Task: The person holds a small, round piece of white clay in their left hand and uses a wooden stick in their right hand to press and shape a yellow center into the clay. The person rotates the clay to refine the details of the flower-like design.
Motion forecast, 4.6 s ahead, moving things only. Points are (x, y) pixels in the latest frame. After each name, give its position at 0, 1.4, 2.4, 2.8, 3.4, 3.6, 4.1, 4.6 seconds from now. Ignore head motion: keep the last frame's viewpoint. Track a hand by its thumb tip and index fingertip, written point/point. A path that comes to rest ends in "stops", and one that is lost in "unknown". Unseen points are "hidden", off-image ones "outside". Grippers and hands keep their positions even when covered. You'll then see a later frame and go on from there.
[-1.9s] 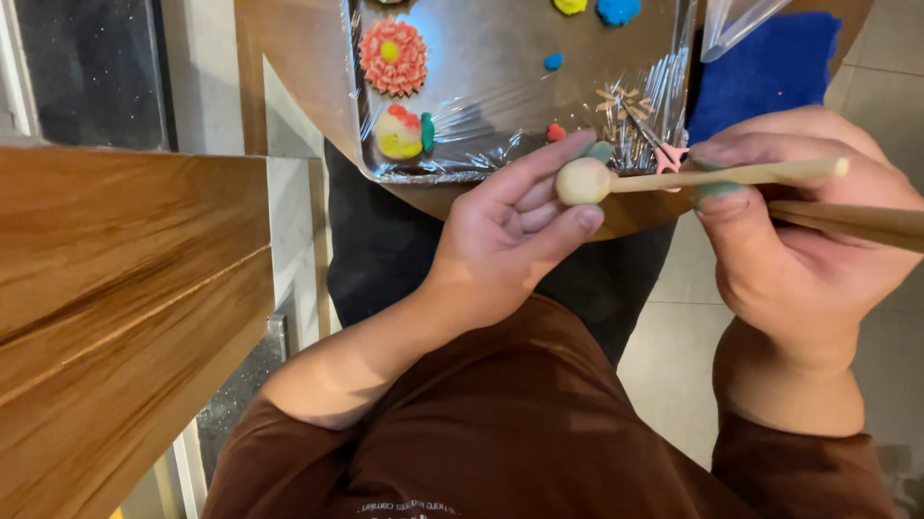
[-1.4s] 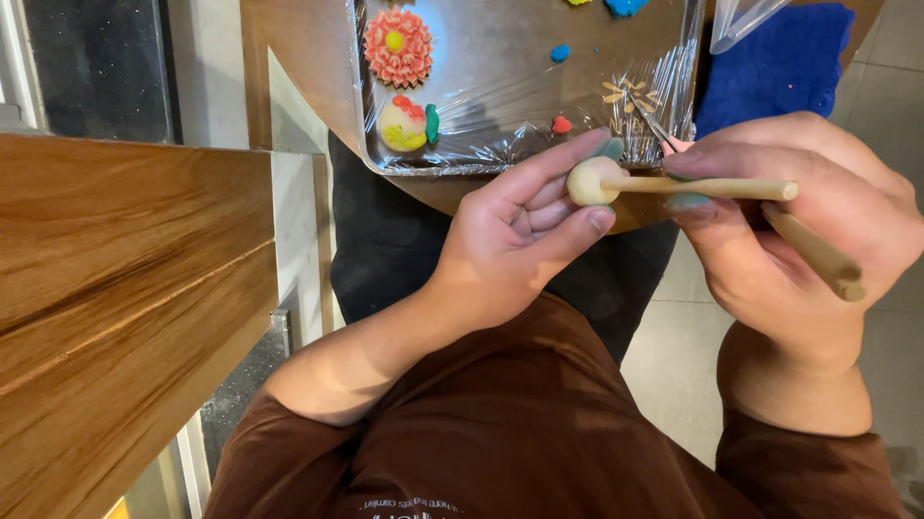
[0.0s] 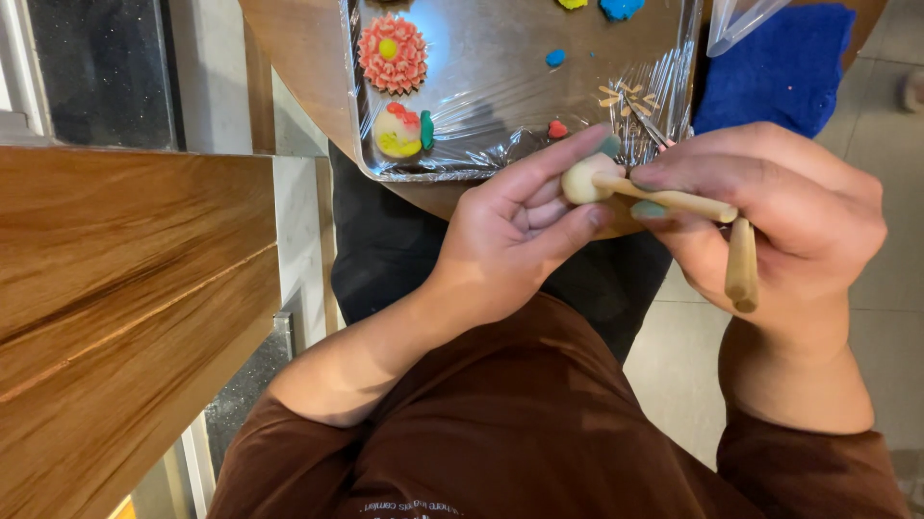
white clay ball with yellow center: (589, 180) (564, 176) (526, 177) (724, 82) (704, 17) (644, 8) (649, 122) (678, 142)
short blunt wooden stick: (666, 198) (674, 73) (635, 43) stops
pair of pointed wooden chopsticks: (742, 257) (737, 44) (726, 134) (722, 160) (711, 135) (705, 119) (707, 66) (719, 113)
left hand: (596, 218)/(598, 135) (579, 213)/(574, 137) (547, 218)/(531, 141) (737, 180)/(743, 12) (737, 142)/outside (689, 100)/outside (680, 208)/(645, 52) (711, 232)/(694, 81)
right hand: (661, 191)/(653, 173) (656, 61)/(680, 101) (669, 114)/(652, 99) (650, 157)/(624, 131) (640, 159)/(619, 140) (641, 113)/(629, 132) (634, 159)/(642, 164) (639, 164)/(639, 147)

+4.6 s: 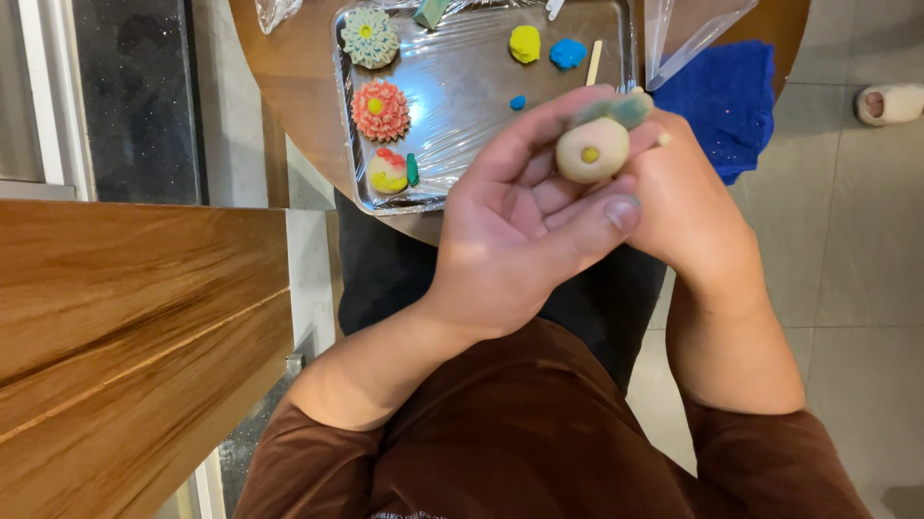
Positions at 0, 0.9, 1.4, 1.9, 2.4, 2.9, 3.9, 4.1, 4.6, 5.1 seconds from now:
white clay ball with yellow center: (592, 150) (499, 190) (520, 226) (616, 375) (619, 345) (493, 224) (568, 261) (570, 270) (572, 280) (572, 285)
pair of pointed wooden chopsticks: (653, 133) (720, 167) (732, 249) (685, 329) (659, 323) (683, 213) (709, 369) (712, 368) (707, 392) (703, 396)
left hand: (624, 215)/(600, 104) (504, 210)/(494, 165) (527, 256)/(514, 199) (607, 408)/(619, 357) (615, 386)/(619, 319) (505, 252)/(480, 198) (577, 312)/(557, 221) (576, 311)/(559, 235) (581, 321)/(559, 252) (588, 327)/(559, 260)
right hand: (595, 181)/(592, 167) (655, 134)/(637, 159) (690, 203)/(653, 221) (619, 274)/(599, 274) (593, 285)/(583, 274) (625, 177)/(617, 210) (763, 405)/(727, 346) (764, 406)/(726, 349) (747, 436)/(720, 372) (743, 438)/(715, 376)

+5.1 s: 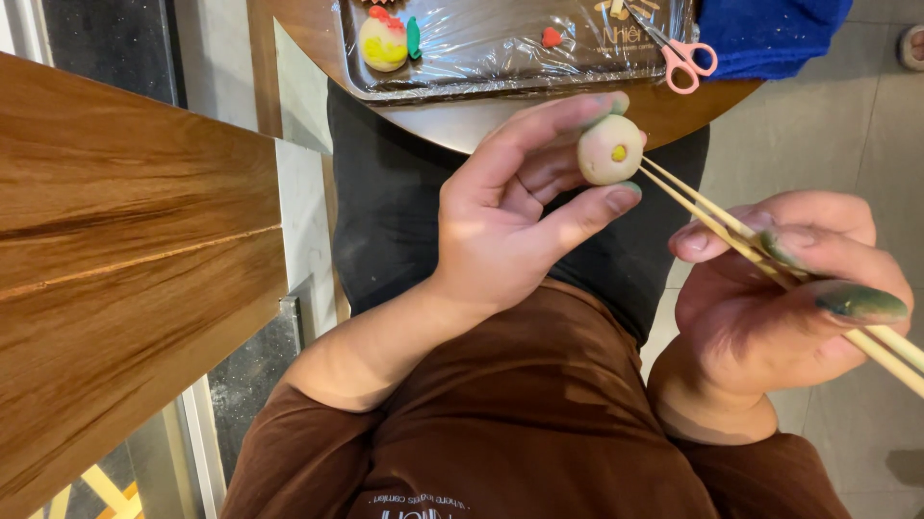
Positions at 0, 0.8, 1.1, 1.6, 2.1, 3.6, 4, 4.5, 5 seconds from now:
white clay ball with yellow center: (611, 150) (600, 153) (599, 155) (598, 156) (596, 156) (598, 158) (715, 311) (609, 224) (502, 105)
pair of pointed wooden chopsticks: (787, 272) (780, 278) (779, 279) (775, 281) (775, 281) (795, 218) (699, 201) (726, 173) (746, 20)
left hand: (628, 208)/(595, 113) (634, 203)/(581, 130) (632, 203)/(580, 134) (629, 206)/(577, 136) (629, 206)/(573, 137) (604, 212)/(588, 130) (672, 354)/(720, 307) (619, 282)/(584, 179) (515, 140)/(485, 75)
right hand: (852, 314)/(802, 250) (830, 322)/(791, 254) (825, 318)/(783, 252) (822, 305)/(770, 250) (824, 307)/(768, 251) (711, 185)/(675, 164) (617, 202)/(586, 188) (631, 165)/(611, 158) (651, 8)/(656, 69)

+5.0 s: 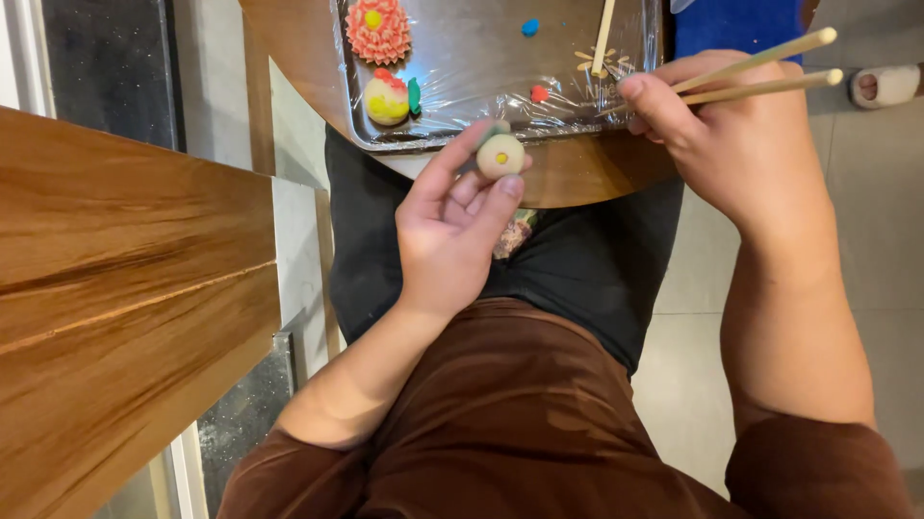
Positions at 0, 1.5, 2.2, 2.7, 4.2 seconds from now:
white clay ball with yellow center: (500, 156) (578, 223) (582, 222) (581, 223) (550, 213)
pair of pointed wooden chopsticks: (715, 85) (747, 268) (743, 271) (744, 275) (760, 262)
left hand: (513, 187)/(484, 129) (595, 259)/(569, 196) (599, 259)/(574, 195) (598, 258)/(574, 197) (568, 252)/(537, 190)
right hand: (631, 73)/(637, 124) (843, 278)/(772, 267) (841, 286)/(769, 269) (838, 289)/(765, 273) (757, 238)/(778, 267)

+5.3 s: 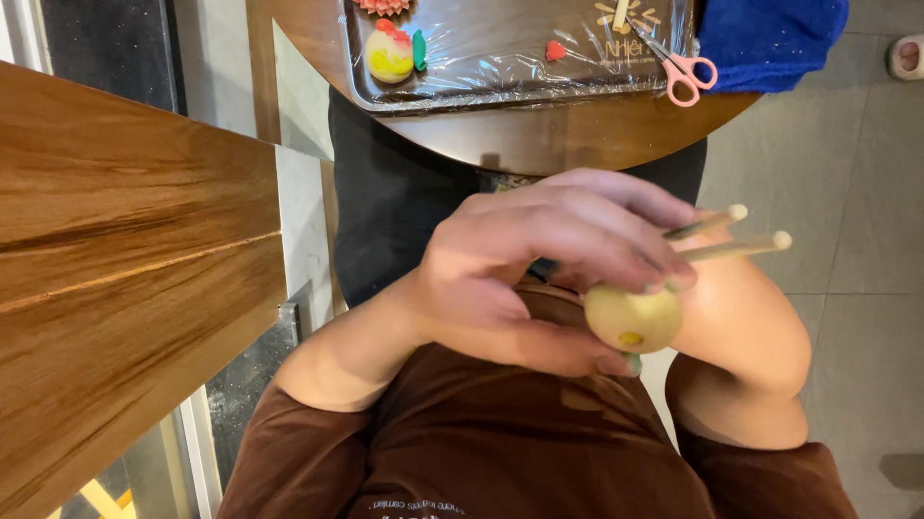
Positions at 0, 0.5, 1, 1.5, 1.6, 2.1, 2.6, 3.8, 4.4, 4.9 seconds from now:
white clay ball with yellow center: (632, 316) (631, 275) (648, 336) (621, 297) (547, 209) (506, 141) (516, 142) (568, 207) stops
pair of pointed wooden chopsticks: (700, 241) (695, 257) (681, 188) (697, 175) (738, 122) (730, 15) (730, 18) (753, 263) stops
left hand: (629, 371)/(644, 277) (621, 341)/(638, 229) (652, 396)/(656, 290) (621, 368)/(617, 249) (564, 270)/(523, 162) (526, 173)/(493, 112) (536, 175)/(498, 111) (589, 246)/(566, 173) stops
right hand: (611, 279)/(590, 233) (583, 276)/(558, 262) (592, 228)/(603, 236) (585, 202)/(561, 176) (622, 97)/(612, 130) outside/(622, 47) (624, 6)/(619, 45) (805, 256)/(785, 253) (763, 245)/(770, 241) (772, 253)/(772, 247)

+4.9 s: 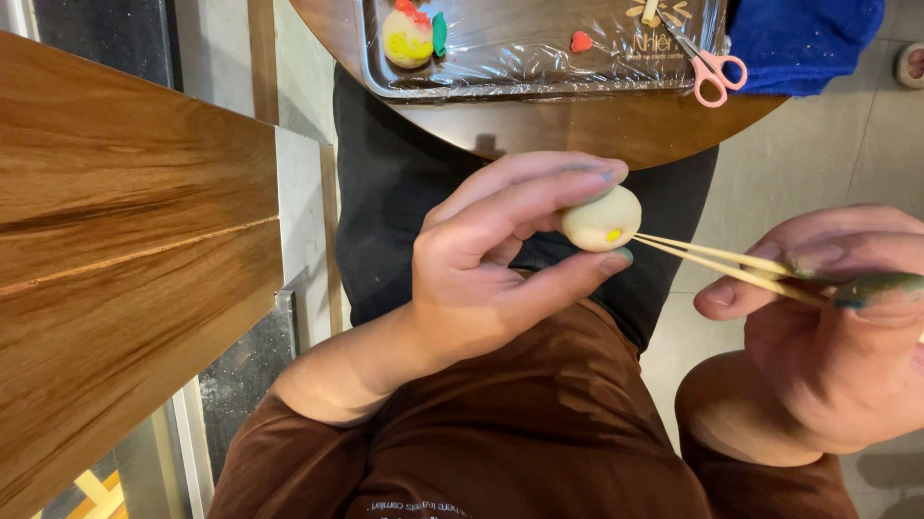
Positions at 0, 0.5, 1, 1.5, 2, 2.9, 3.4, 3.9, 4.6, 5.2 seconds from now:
white clay ball with yellow center: (602, 218) (599, 214) (597, 215) (598, 215) (600, 218) (604, 228) (606, 231) stops
left hand: (621, 258)/(606, 181) (619, 257)/(599, 176) (618, 251)/(600, 174) (619, 255)/(602, 178) (619, 260)/(601, 179) (621, 276)/(603, 188) (620, 278)/(606, 192) (622, 280)/(607, 194) (625, 283)/(611, 198) (625, 274)/(610, 197)
right hand: (808, 269)/(808, 262) (707, 241)/(776, 283) (718, 234)/(784, 272) (745, 225)/(796, 270) (856, 286)/(809, 265) (717, 258)/(796, 275) (769, 247)/(798, 259) (764, 252)/(815, 255) (855, 267)/(809, 266) (760, 248)/(846, 250)

